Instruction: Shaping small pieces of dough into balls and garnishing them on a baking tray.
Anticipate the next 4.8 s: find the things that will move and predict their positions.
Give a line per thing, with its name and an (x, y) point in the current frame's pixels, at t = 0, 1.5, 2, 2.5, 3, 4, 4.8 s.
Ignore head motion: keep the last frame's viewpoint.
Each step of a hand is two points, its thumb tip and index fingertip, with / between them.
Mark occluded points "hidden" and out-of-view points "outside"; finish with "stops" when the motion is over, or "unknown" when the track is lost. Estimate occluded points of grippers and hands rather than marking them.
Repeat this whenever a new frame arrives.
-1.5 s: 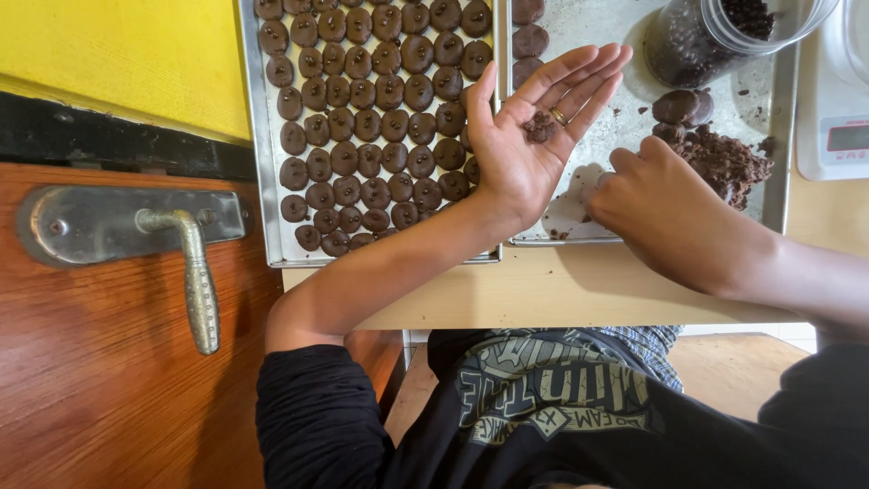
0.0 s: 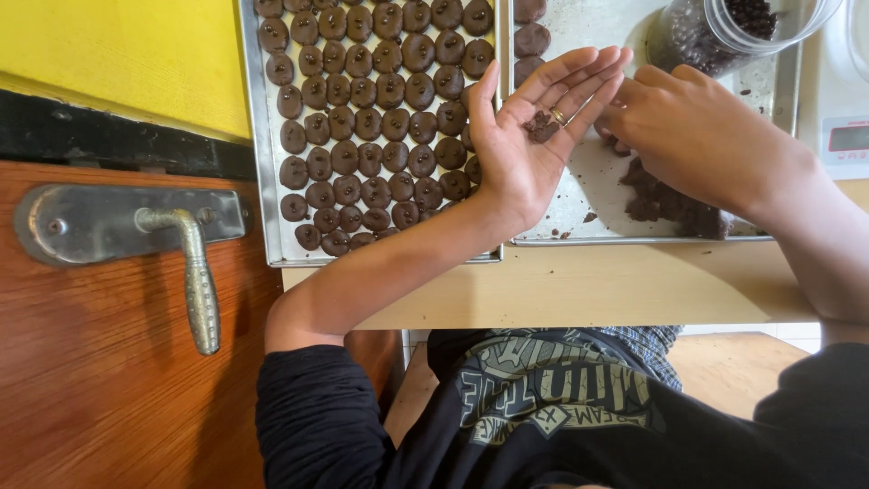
small chocolate dough ball: (542, 126) (538, 126) (526, 122) (530, 124) (535, 130) (541, 126) (516, 120)
left hand: (495, 57)/(595, 58) (493, 58)/(591, 58) (479, 67)/(566, 59) (489, 66)/(569, 49) (491, 58)/(589, 51) (495, 59)/(594, 52) (464, 66)/(550, 32)
right hand: (656, 125)/(633, 133) (654, 128)/(625, 129) (618, 86)/(620, 81) (611, 74)/(591, 65) (565, 130)/(535, 115) (560, 90)/(566, 86) (601, 101)/(585, 86)

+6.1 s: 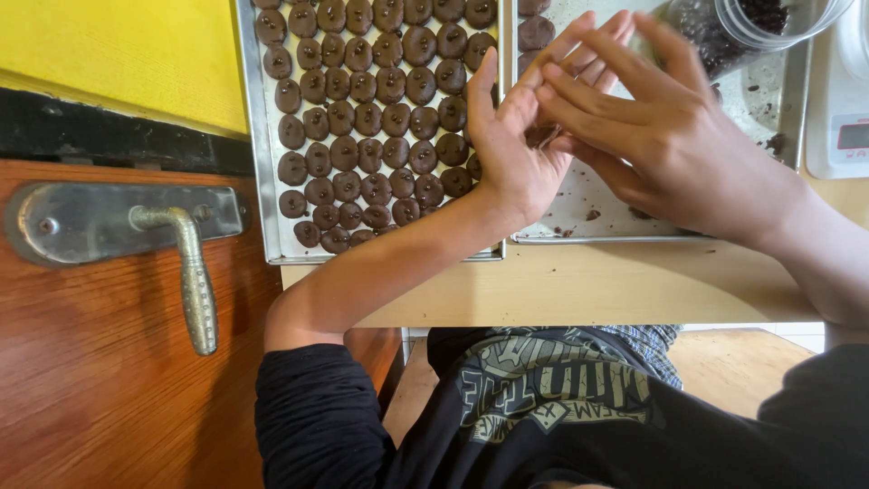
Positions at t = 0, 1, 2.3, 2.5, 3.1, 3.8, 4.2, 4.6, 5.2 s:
small chocolate dough ball: (540, 134) (533, 128) (544, 141) (535, 143) (539, 143) (548, 157) hidden hidden hidden
left hand: (495, 49)/(589, 20) (476, 51)/(568, 20) (484, 41)/(589, 18) (471, 44)/(576, 21) (475, 35)/(586, 10) (487, 31)/(602, 11) (479, 22)/(623, 5) (478, 21)/(632, 19) (467, 20)/(638, 16)
right hand: (571, 145)/(544, 98) (616, 58)/(618, 49) (550, 148)/(538, 121) (551, 158)/(528, 125) (544, 146)/(531, 121) (545, 161)/(545, 139) (548, 184)/(531, 153) (589, 223)/(552, 141) (576, 250)/(533, 147)

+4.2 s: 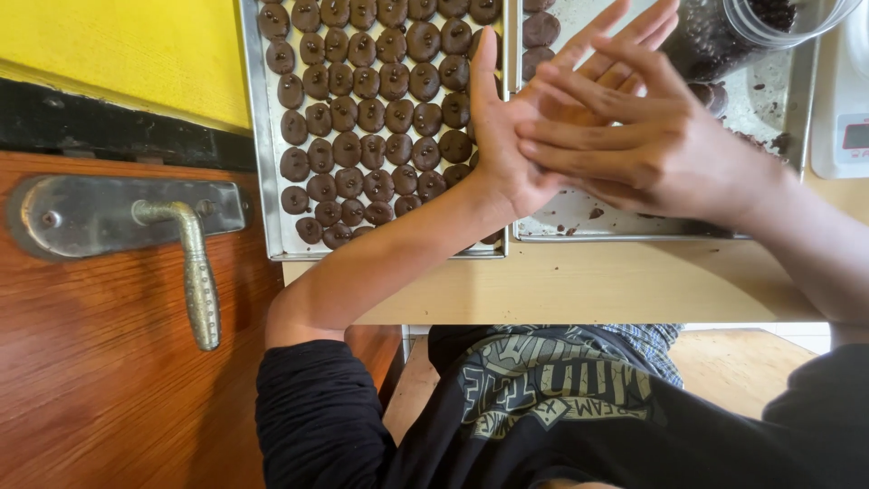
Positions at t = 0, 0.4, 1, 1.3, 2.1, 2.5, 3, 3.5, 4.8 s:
small chocolate dough ball: hidden hidden hidden hidden hidden hidden (569, 124) (653, 7) (537, 130)
left hand: (485, 22)/(630, 6) (484, 21)/(639, 19) (474, 20)/(645, 17) (483, 19)/(653, 17) (499, 29)/(657, 19) (501, 32)/(663, 29) (494, 24)/(625, 11) (626, 152)/(636, 160) (649, 275)/(654, 298)
right hand: (554, 185)/(536, 154) (595, 224)/(557, 141) (582, 252)/(539, 148) (588, 245)/(543, 146) (540, 222)/(499, 49) (530, 248)/(475, 86) (595, 112)/(572, 92) outside/(673, 12) (596, 131)/(580, 109)

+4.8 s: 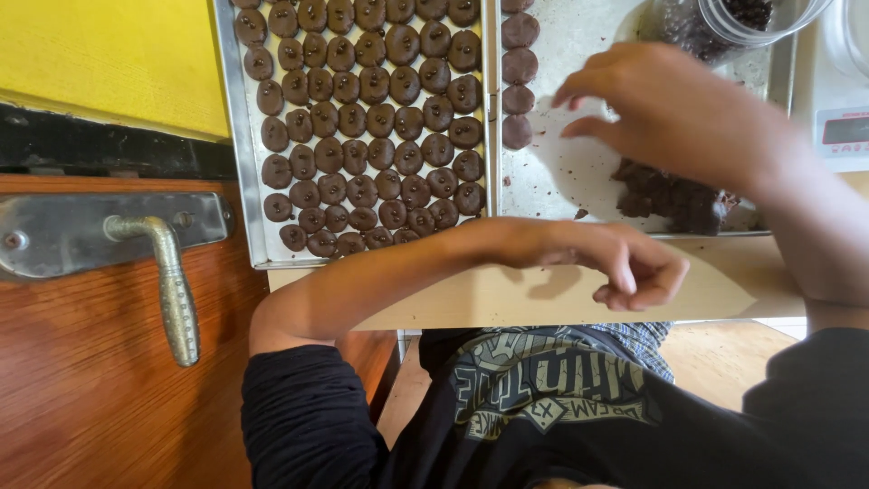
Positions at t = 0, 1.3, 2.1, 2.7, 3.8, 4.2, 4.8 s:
flat chocolate dough disc: (663, 99) (663, 99) (640, 112) hidden hidden hidden hidden
left hand: (626, 278)/(632, 300) (550, 95)/(560, 111) stops
right hand: (575, 132)/(558, 110) (692, 115)/(685, 71) (654, 121)/(676, 117) (747, 138)/(683, 108) (699, 157)/(684, 126) (704, 145)/(684, 135) (764, 137)/(683, 110)

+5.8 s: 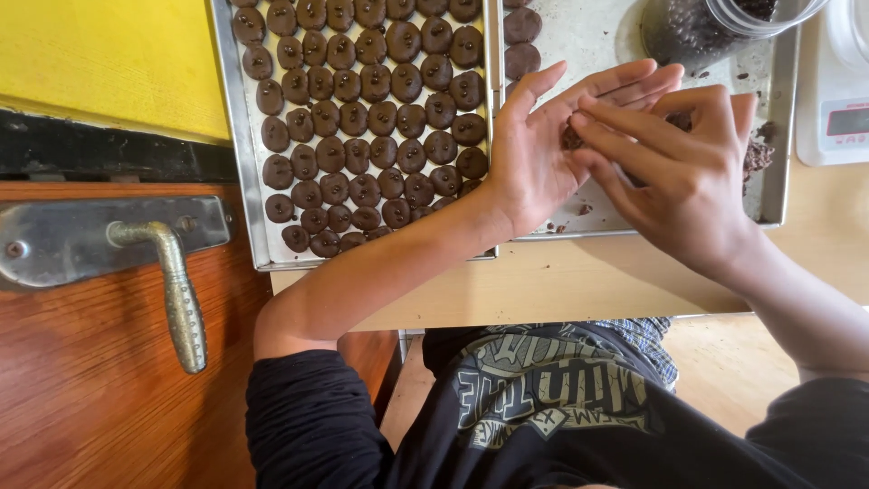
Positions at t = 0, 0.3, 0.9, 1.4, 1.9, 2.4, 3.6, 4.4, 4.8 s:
small chocolate dough ball: (573, 136) (567, 141) (546, 119) (546, 120) (546, 123) (553, 124) (557, 134) (554, 136) (550, 127)
left hand: (568, 65)/(657, 69) (560, 60)/(655, 72) (523, 51)/(606, 40) (523, 50)/(608, 43) (522, 51)/(606, 48) (525, 51)/(615, 48) (531, 44)/(630, 50) (537, 45)/(640, 56) (519, 48)/(623, 46)
right hand: (579, 148)/(585, 120) (563, 156)/(572, 146) (690, 108)/(691, 77) (678, 117)/(682, 105) (706, 98)/(699, 90) (690, 102)/(670, 98) (615, 98)/(551, 108) (613, 117)/(575, 119) (637, 90)/(615, 96)

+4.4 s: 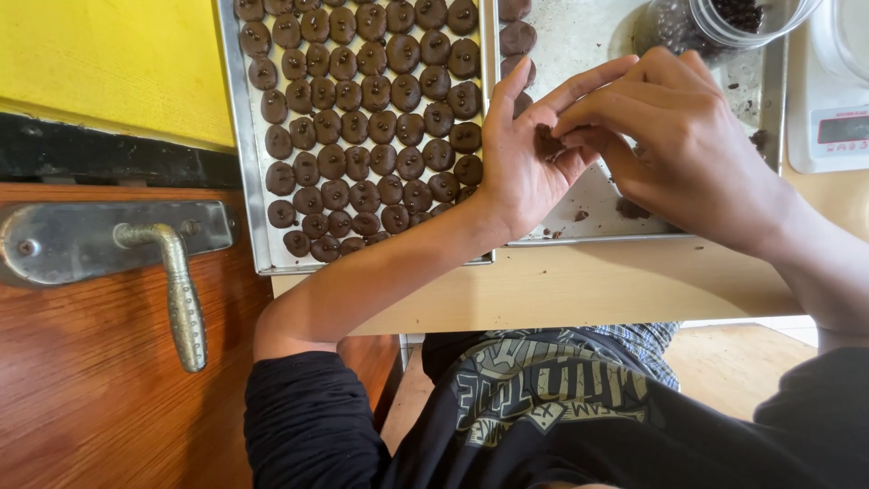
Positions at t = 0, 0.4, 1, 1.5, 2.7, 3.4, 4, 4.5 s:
small chocolate dough ball: (547, 141) (543, 133) (534, 129) (547, 140) (528, 171) (532, 162) hidden hidden
left hand: (528, 55)/(628, 65) (512, 58)/(611, 56) (494, 57)/(592, 50) (512, 56)/(617, 56) (481, 58)/(587, 49) (478, 56)/(589, 43) (481, 47)/(615, 41) (468, 50)/(625, 41)
right hand: (603, 123)/(566, 125) (625, 97)/(604, 102) (630, 148)/(641, 132) (591, 115)/(546, 116) (553, 162)/(516, 144) (548, 156)/(532, 146) (530, 176)/(520, 143) (548, 197)/(544, 125)

